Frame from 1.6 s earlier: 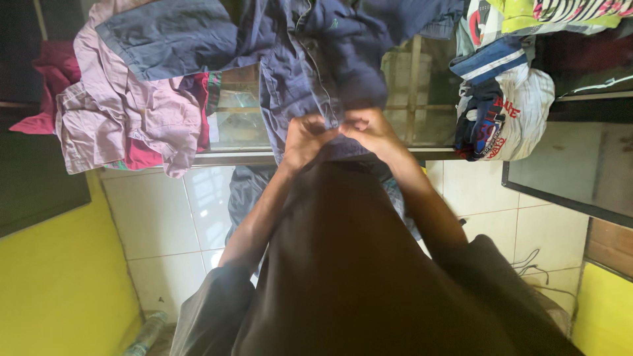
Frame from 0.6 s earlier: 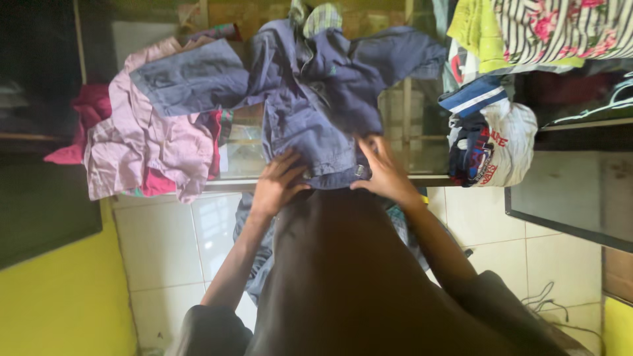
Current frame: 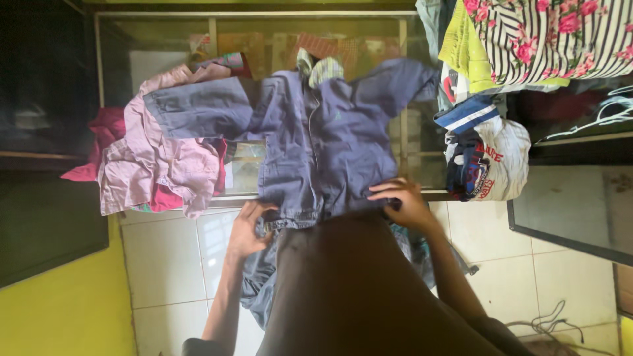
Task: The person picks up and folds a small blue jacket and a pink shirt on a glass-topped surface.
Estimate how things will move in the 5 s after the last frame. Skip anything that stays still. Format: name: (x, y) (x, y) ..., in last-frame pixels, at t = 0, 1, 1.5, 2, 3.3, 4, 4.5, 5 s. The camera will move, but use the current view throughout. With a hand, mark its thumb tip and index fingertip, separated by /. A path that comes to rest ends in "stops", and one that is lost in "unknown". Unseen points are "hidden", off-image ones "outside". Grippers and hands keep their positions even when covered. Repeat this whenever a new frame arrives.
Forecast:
small blue jacket: (323, 143) (321, 137) (319, 130) (315, 128) (341, 168) (312, 85) (313, 66) (306, 75)
left hand: (270, 232)/(273, 209) (264, 105)/(243, 74) (309, 108)/(297, 75) (296, 111)/(276, 76) (287, 158)/(337, 141) (199, 35)/(189, 20) (299, 138)/(254, 108) (257, 146)/(238, 149)
right hand: (391, 204)/(374, 195) (409, 49)/(408, 48) (318, 59)/(319, 51) (372, 81)/(392, 63) (402, 119)/(399, 89) (404, 37)/(416, 11) (343, 164)/(342, 115) (369, 142)/(366, 130)

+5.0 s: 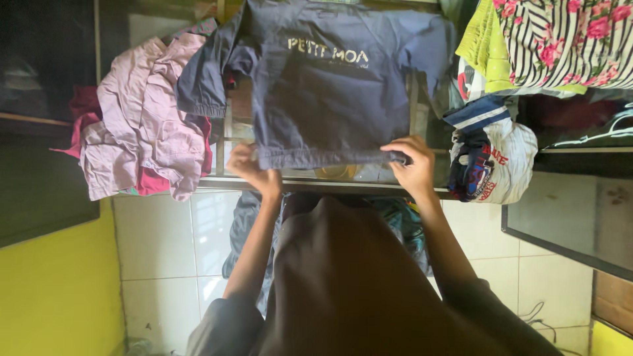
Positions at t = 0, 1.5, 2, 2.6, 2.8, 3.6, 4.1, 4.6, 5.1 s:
small blue jacket: (329, 81) (323, 123) (321, 131) (320, 133) (318, 132) (314, 123) (322, 133) (326, 120) (347, 122)
left hand: (269, 149)/(249, 152) (320, 148)/(301, 113) (261, 121)/(249, 102) (166, 72)/(158, 62) (185, 37)/(177, 23) (292, 163)/(276, 148) (263, 167)/(251, 158) (248, 144)/(245, 132) (323, 212)/(332, 196)
right hand: (389, 155)/(387, 144) (370, 138)/(355, 113) (393, 127)/(379, 113) (278, 87)/(271, 57) (279, 94)/(271, 63) (293, 73)/(285, 62) (304, 72)/(286, 67) (362, 50)/(355, 40) (405, 120)/(393, 107)

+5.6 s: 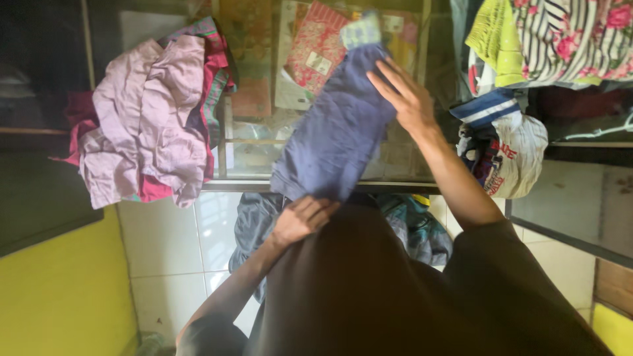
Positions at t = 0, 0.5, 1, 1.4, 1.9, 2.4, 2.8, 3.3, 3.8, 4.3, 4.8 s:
small blue jacket: (336, 119) (341, 117) (346, 113) (352, 113) (356, 124) (418, 86) (372, 122) (363, 99) (359, 112) (492, 185) (536, 162)
left hand: (327, 216)/(336, 203) (355, 165)/(349, 140) (352, 158)/(345, 124) (354, 161)/(345, 124) (336, 120)/(317, 77) (357, 80)/(383, 64) (349, 159)/(353, 127) (348, 118)/(314, 89) (348, 118)/(330, 99) (454, 202)/(465, 162) (541, 196)/(517, 161)
right hand: (404, 88)/(370, 71) (368, 101)/(354, 75) (370, 61)/(379, 27) (378, 75)/(403, 43) (395, 86)/(395, 66) (456, 148)/(456, 121) (402, 150)/(388, 133) (363, 82)/(379, 52) (370, 92)/(374, 66) (522, 210)/(556, 172) (558, 173)/(614, 150)

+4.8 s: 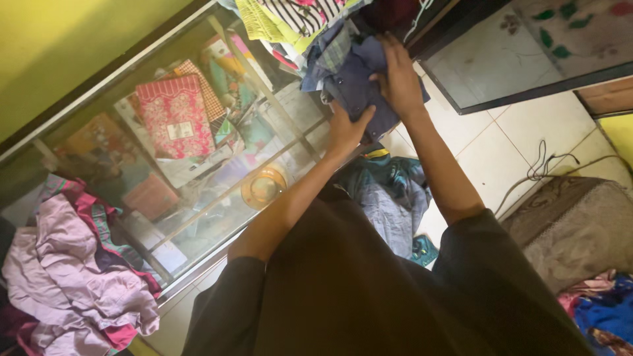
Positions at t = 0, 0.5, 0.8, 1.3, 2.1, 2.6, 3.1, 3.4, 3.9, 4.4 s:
small blue jacket: (361, 79) (351, 81) (364, 86) (337, 78) stops
light pink shirt with purple collar: (69, 282) (69, 282) (69, 282) (69, 282) (67, 301) (68, 266) (156, 140) (148, 157) (160, 161) (204, 164)
left hand: (372, 108)/(343, 93) (358, 108)/(344, 80) (309, 146)/(314, 134) (128, 319)/(74, 345) outside/(105, 352) (23, 355)/outside (167, 242)/(134, 203) (225, 174)/(184, 160) (194, 177)/(188, 178) (224, 203)/(225, 201)
right hand: (373, 79)/(380, 35) (348, 86)/(349, 60) (353, 81)/(349, 65) (111, 288)/(83, 296) (122, 338)/(125, 326) outside outside (142, 84)/(139, 83) (231, 159)/(220, 140) (244, 146)/(237, 132)

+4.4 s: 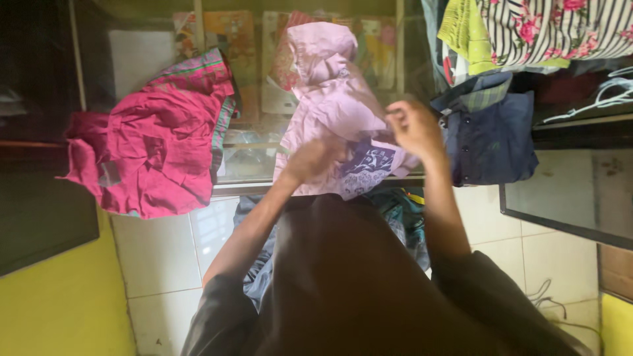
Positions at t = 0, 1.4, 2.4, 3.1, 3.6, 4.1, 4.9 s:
light pink shirt with purple collar: (336, 114) (340, 137) (332, 135) (325, 135) (325, 135) (326, 134) (323, 127)
left hand: (342, 155)/(345, 155) (350, 119)/(340, 114) (337, 125)/(335, 119) (357, 135)/(351, 124) (346, 131)/(347, 130) (327, 125)/(328, 117) (328, 121)/(325, 113)
right hand: (388, 125)/(390, 111) (358, 133)/(374, 126) (364, 124)/(365, 118) (356, 131)/(356, 118) (360, 126)/(366, 117) (375, 111)/(374, 102) (338, 125)/(339, 111)

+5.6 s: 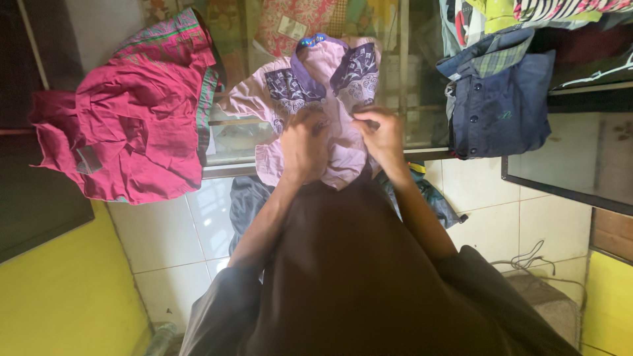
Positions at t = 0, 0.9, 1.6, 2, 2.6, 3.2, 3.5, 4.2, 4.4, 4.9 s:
light pink shirt with purple collar: (318, 111) (316, 123) (319, 122) (322, 118) (313, 115) (302, 113) (305, 113) stops
left hand: (326, 130)/(325, 125) (354, 122)/(346, 106) (337, 112)/(340, 100) (334, 109)/(330, 97) (332, 110)/(330, 102) (349, 122)/(351, 95) (325, 117)/(325, 103) (316, 120)/(317, 115) (315, 127)/(299, 103) (309, 122)/(304, 110)
right hand: (352, 123)/(356, 113) (361, 112)/(353, 109) (352, 116)/(352, 112) (352, 106)/(354, 100) (351, 108)/(348, 103) (357, 104)/(359, 99) (357, 97)/(365, 94) (326, 110)/(334, 110) (325, 109)/(332, 106) (318, 112)/(323, 106)

